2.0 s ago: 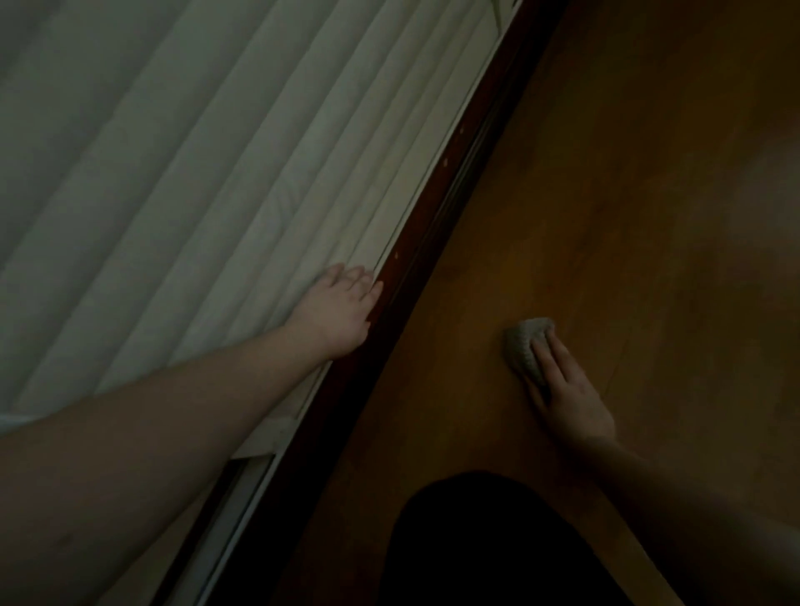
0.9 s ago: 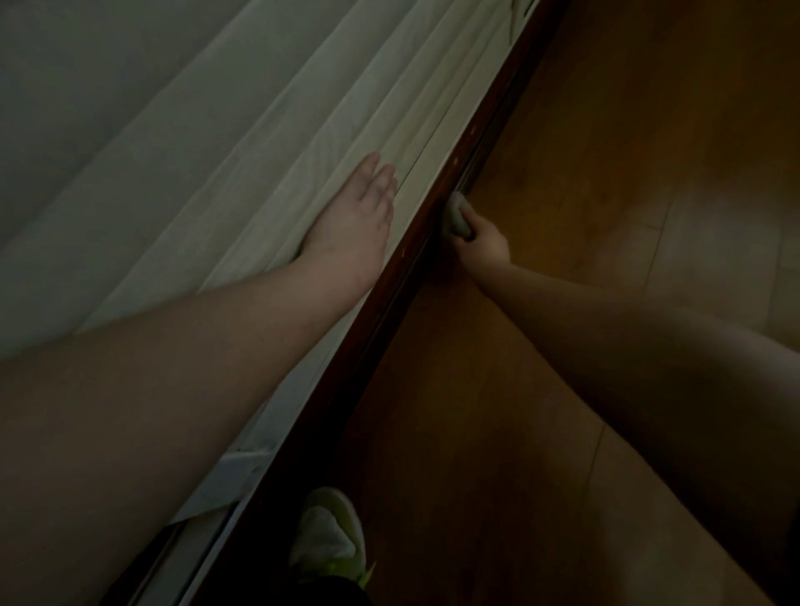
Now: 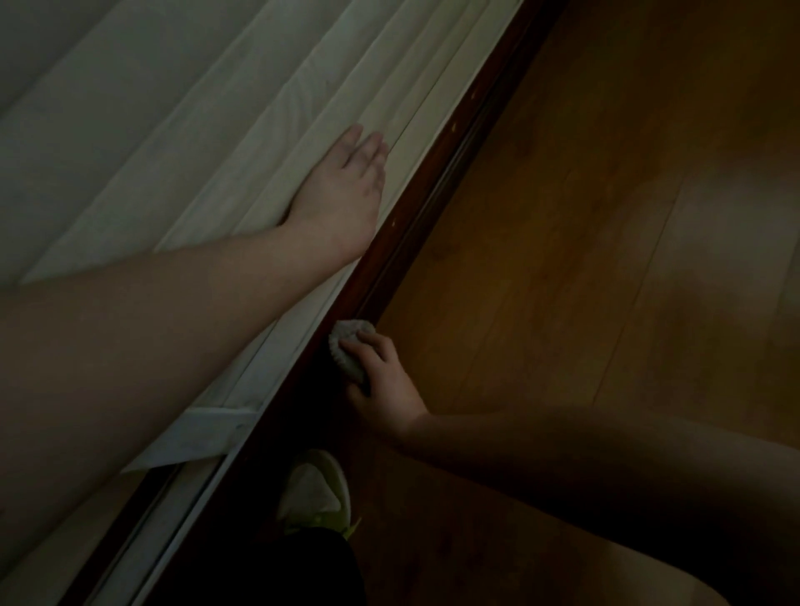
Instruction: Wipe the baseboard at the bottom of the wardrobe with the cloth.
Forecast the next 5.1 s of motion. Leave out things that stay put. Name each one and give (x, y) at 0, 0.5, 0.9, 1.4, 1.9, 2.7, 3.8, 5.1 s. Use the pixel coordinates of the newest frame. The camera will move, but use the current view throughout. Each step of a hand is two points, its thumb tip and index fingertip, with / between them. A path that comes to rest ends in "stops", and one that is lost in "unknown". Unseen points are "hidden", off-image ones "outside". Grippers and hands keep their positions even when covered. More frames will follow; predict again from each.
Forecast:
grey cleaning cloth: (350, 346) (483, 200) (451, 200) (377, 315) (457, 237) (430, 243) (665, 325) (639, 266)
left hand: (377, 215)/(387, 158) (373, 262)/(386, 208) (372, 285)/(387, 232) (369, 280)/(384, 233) (362, 285)/(382, 232) (365, 288)/(387, 234) (438, 267)/(445, 215) (515, 184)/(537, 145)
right hand: (349, 384)/(345, 336) (470, 216)/(489, 192) (444, 217)/(455, 189) (373, 346)/(374, 306) (459, 256)/(468, 228) (425, 265)/(434, 231) (660, 358)/(681, 317) (634, 292)/(655, 253)

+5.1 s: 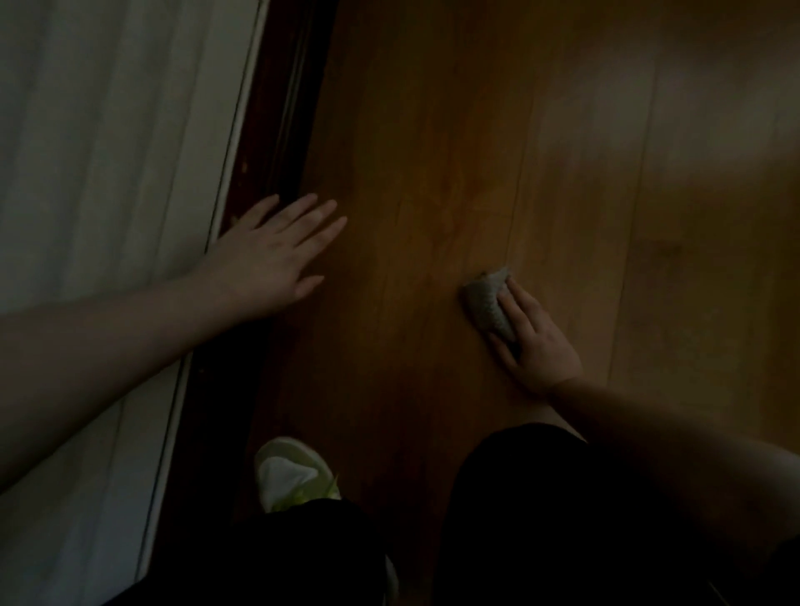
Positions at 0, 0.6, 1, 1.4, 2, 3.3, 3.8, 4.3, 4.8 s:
grey cleaning cloth: (489, 302) (488, 305) (434, 249) (299, 152) (265, 243) (300, 168) (270, 322) (294, 284) (306, 156)
left hand: (321, 280)/(335, 217) (236, 278)/(217, 190) (213, 296)/(217, 221) (217, 305)/(221, 221) (220, 317)/(222, 222) (224, 301)/(229, 221) stops
right hand: (489, 332)/(501, 286) (489, 337)/(498, 288) (443, 276)/(437, 231) (310, 178)/(308, 129) (278, 277)/(263, 237) (295, 193)/(308, 161) (261, 354)/(269, 310) (294, 298)/(295, 278) (304, 177)/(316, 149)

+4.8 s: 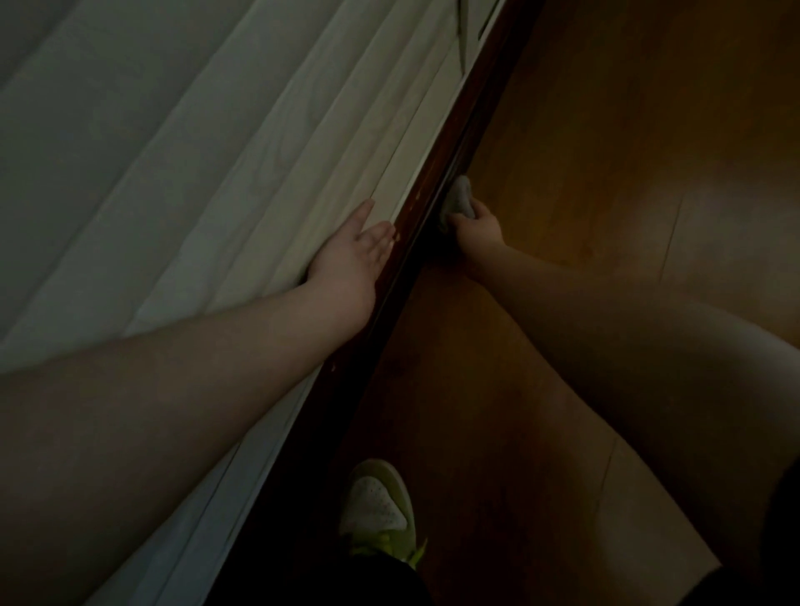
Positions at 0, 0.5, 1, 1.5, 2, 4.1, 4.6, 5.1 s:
grey cleaning cloth: (458, 201) (411, 301) (414, 321) (522, 241) (552, 234) (462, 175) (447, 231) (524, 112)
left hand: (364, 308)/(391, 236) (354, 313)/(390, 237) (366, 307)/(389, 233) (370, 307)/(393, 233) (432, 209)/(441, 175) unknown
right hand: (453, 219)/(465, 198) (405, 322)/(419, 295) (420, 332)/(415, 313) (517, 252)/(527, 226) (547, 240)/(555, 215) (459, 195)/(460, 171) (452, 238)/(445, 221) (517, 126)/(525, 108)

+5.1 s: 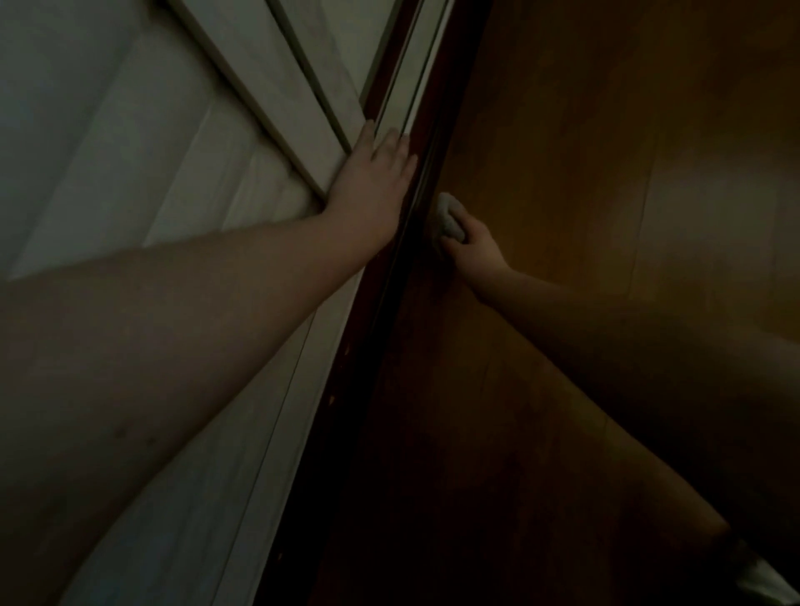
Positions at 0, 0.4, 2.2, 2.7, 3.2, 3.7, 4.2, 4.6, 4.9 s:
grey cleaning cloth: (449, 219) (423, 235) (445, 173) (418, 268) (389, 379) (484, 280) (509, 163) (498, 129) (495, 106)
right hand: (442, 238)/(451, 211) (416, 252)/(425, 223) (445, 195)/(450, 164) (409, 289)/(421, 252) (389, 401)/(385, 358) (479, 300)/(483, 261) (503, 182)/(511, 152) (487, 148)/(501, 118) (491, 130)/(497, 96)

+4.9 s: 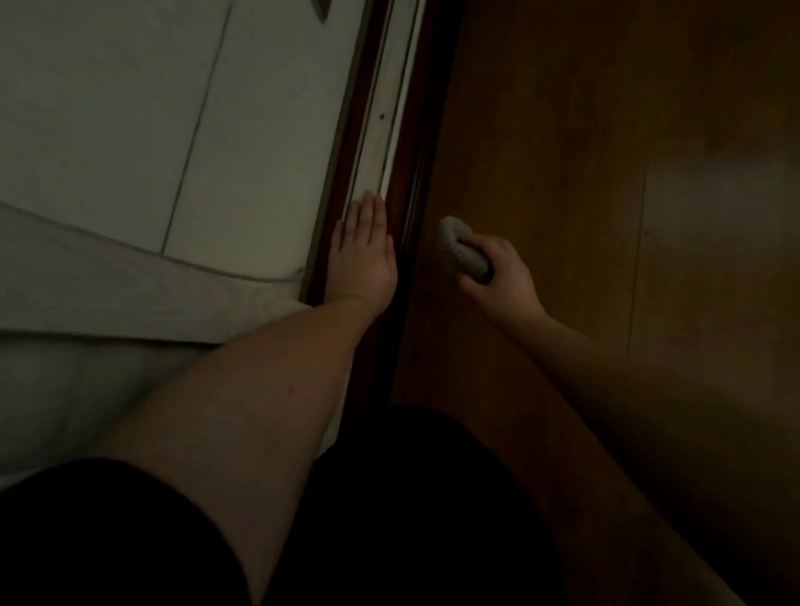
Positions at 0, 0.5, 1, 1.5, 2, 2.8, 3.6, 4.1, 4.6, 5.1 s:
grey cleaning cloth: (461, 249) (530, 213) (483, 200) (428, 148) (403, 298) (448, 293) (431, 194) (406, 373) (458, 221) (441, 157)
left hand: (383, 237)/(372, 199) (386, 242)/(379, 198) (386, 201)/(384, 162) stops
right hand: (459, 276)/(463, 236) (524, 246)/(529, 194) (479, 218)/(482, 186) (426, 175)/(424, 145) (403, 326)/(395, 296) (448, 305)/(447, 285) (422, 207)/(434, 182) (396, 394)/(401, 362) (452, 229)/(462, 211) (433, 175)/(444, 150)

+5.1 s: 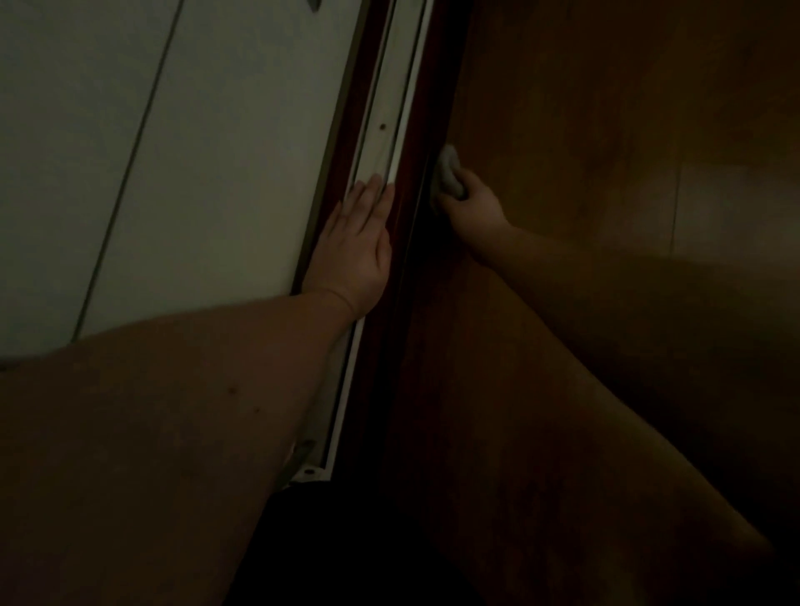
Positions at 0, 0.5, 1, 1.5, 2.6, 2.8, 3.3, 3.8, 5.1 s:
grey cleaning cloth: (448, 175) (408, 395) (462, 384) (559, 241) (561, 30) (520, 42) outside (467, 35) (494, 15)
left hand: (381, 230)/(386, 183) (382, 228)/(385, 184) (390, 199)/(380, 156) (413, 127)/(390, 83) (410, 133)/(394, 93) (410, 134)/(393, 94) (423, 136)/(394, 97) (409, 127)/(392, 93) (410, 107)/(385, 71)
right hand: (438, 196)/(450, 166) (397, 430)/(405, 380) (465, 415)/(458, 367) (551, 261)/(558, 217) (553, 50)/(563, 21) (512, 61)/(520, 26) outside (462, 57)/(464, 30) (493, 33)/(495, 4)

